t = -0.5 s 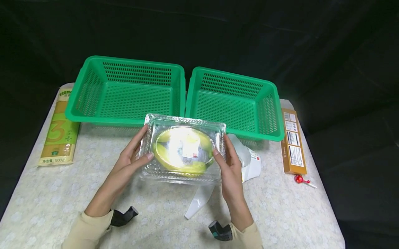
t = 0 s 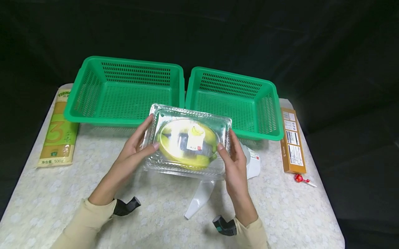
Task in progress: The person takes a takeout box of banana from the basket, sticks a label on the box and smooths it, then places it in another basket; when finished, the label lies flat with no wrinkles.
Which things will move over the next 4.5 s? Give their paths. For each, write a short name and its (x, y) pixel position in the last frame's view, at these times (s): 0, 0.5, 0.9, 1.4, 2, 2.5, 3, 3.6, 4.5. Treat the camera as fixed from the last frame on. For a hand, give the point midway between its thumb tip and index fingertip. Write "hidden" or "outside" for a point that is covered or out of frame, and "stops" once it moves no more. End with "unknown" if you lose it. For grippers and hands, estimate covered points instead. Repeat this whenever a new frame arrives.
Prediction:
clear plastic takeout box of bananas with label: (188, 141) (191, 135) (191, 131) (195, 128) (198, 124) (200, 120) (201, 118) (203, 115) (212, 110)
left hand: (164, 128) (169, 122) (170, 119) unknown
right hand: (231, 136) (235, 130) (235, 125) (238, 122) (240, 118) (241, 115) (242, 113) (244, 110) (251, 106)

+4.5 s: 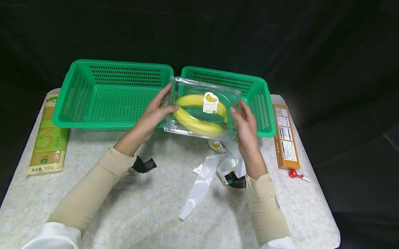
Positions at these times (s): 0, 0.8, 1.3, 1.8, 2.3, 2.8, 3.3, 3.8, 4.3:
clear plastic takeout box of bananas with label: (203, 109) (211, 104) (215, 100) (216, 102) (220, 103) (219, 107) stops
left hand: (184, 96) (193, 90) (197, 87) (200, 89) (204, 91) (206, 98) stops
right hand: (242, 104) (250, 99) (253, 94) (250, 97) (249, 99) (250, 103) unknown

